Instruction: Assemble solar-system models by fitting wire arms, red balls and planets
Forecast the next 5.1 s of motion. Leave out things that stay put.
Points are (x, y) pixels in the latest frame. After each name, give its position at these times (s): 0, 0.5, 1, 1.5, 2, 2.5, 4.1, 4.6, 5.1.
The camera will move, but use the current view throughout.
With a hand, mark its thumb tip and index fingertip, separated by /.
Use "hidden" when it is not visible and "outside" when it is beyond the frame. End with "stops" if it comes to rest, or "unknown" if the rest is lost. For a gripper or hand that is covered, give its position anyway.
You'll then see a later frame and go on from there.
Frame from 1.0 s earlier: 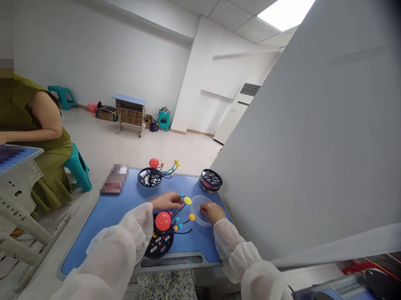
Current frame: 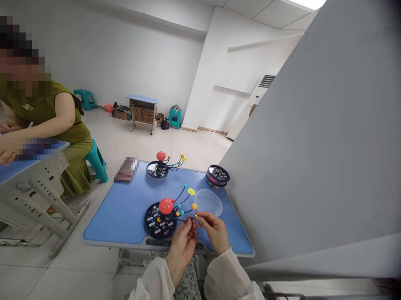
solar-system model with red sun: (164, 216) (164, 217) (162, 215) (163, 212) (164, 211) (163, 208) (184, 177) (187, 175) (190, 175)
right hand: (197, 215)/(195, 213) (195, 217)/(193, 216) (191, 212)/(192, 219) (189, 212)/(190, 218) (192, 211)/(190, 215) (189, 212)/(188, 217) unknown

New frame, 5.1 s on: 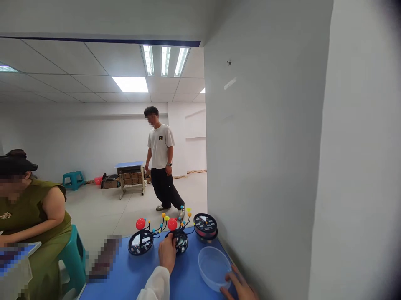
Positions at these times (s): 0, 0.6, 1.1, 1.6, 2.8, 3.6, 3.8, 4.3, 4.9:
solar-system model with red sun: (175, 238) (187, 259) (185, 259) (185, 261) (177, 230) stops
empty clear plastic tub: hidden (198, 277) (193, 276) (191, 279) hidden (173, 244) stops
black printed base disc: (205, 223) (205, 223) (205, 223) (205, 223) (205, 223) (185, 295) outside outside outside
clear tub of model parts: (206, 232) (206, 232) (206, 232) (206, 232) (204, 233) outside outside outside outside
left hand: (173, 238)/(174, 237) (181, 254)/(183, 255) (180, 255)/(182, 254) (180, 258)/(181, 255) (174, 231)/(175, 227) unknown

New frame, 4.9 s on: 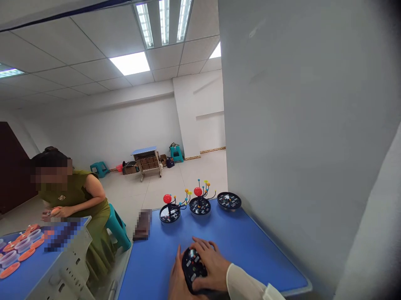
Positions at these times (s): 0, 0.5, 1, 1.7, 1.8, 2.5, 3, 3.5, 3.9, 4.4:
black printed base disc: (195, 267) (193, 270) (211, 257) (236, 239) (239, 247) (240, 254) (195, 249) (183, 256) (188, 262) (194, 267)
clear tub of model parts: (195, 281) (192, 283) (201, 271) (200, 273) (200, 271) (199, 271) (194, 289) (210, 282) (237, 256) (233, 257)
left hand: (205, 294)/(177, 241) (206, 298)/(175, 240) outside/(180, 245) (202, 298)/(179, 246) (202, 299)/(179, 246) (203, 299)/(178, 246) outside/(167, 257) unknown
right hand: (195, 273)/(188, 249) (191, 286)/(182, 252) unknown

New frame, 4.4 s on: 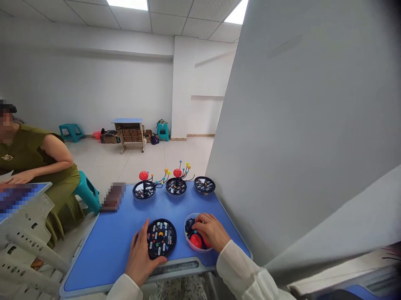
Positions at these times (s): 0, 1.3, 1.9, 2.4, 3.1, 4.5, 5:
left hand: (161, 252)/(148, 218) (160, 243)/(155, 221) (158, 232)/(160, 231) (157, 232)/(160, 233) (155, 234)/(158, 235) (149, 238)/(156, 225) (151, 251)/(153, 225)
right hand: (197, 226)/(193, 229) (161, 229)/(161, 233) (159, 224)/(157, 223) (157, 226)/(155, 227) (157, 228)/(154, 230) (160, 233)/(155, 234) (174, 232)/(170, 231)

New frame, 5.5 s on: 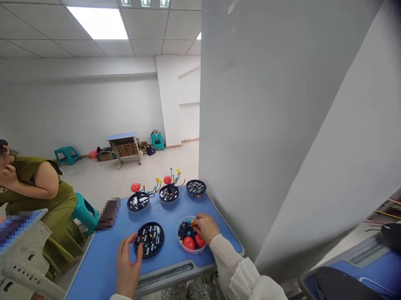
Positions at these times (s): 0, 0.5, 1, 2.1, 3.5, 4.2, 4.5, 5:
curved black wire arm: hidden (204, 218) (210, 226) (202, 227) (179, 260) (188, 257) (195, 257) (196, 259)
short black connector rod: hidden hidden hidden (187, 234) (160, 272) (165, 273) (166, 271) (167, 269)
left hand: (141, 243)/(138, 232) (168, 236)/(171, 235) (192, 232)/(193, 235) (191, 234)/(194, 233) (171, 264)/(171, 271) (173, 269)/(173, 268) (175, 271)/(176, 265) (174, 267)/(173, 261)
right hand: (194, 224)/(191, 227) (203, 212)/(199, 213) (210, 221)/(204, 220) (206, 225)/(201, 224) (181, 250)/(182, 250) (179, 260)/(182, 260) (183, 262)/(185, 261) (188, 260)/(189, 259)

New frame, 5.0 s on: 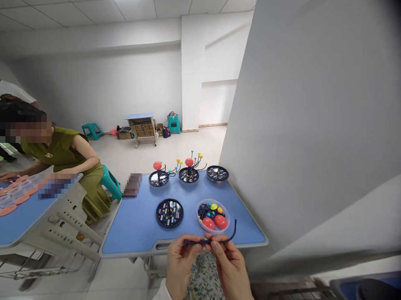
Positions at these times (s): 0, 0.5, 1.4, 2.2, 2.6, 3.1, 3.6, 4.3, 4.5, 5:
curved black wire arm: (224, 241) (228, 242) (224, 241) (224, 244) (199, 219) (191, 197) (189, 194) (185, 199) stops
short black connector rod: (192, 242) (187, 239) (190, 239) (189, 243) (176, 218) (172, 202) (171, 203) (169, 210) stops
left hand: (200, 243)/(198, 237) (192, 237)/(192, 238) (195, 239)/(194, 237) (196, 242)/(195, 243) (179, 219)/(175, 210) (171, 202)/(172, 199) (171, 202)/(173, 202) (170, 208)/(171, 210) (170, 209)/(171, 211) (167, 210)/(167, 200)
right hand: (215, 240)/(215, 239) (215, 240)/(220, 241) (214, 241)/(216, 237) (214, 242)/(212, 242) (191, 217)/(193, 218) (182, 196)/(186, 196) (174, 195)/(177, 197) (175, 201)/(177, 212) (177, 223)/(181, 236) (208, 206)/(205, 208)

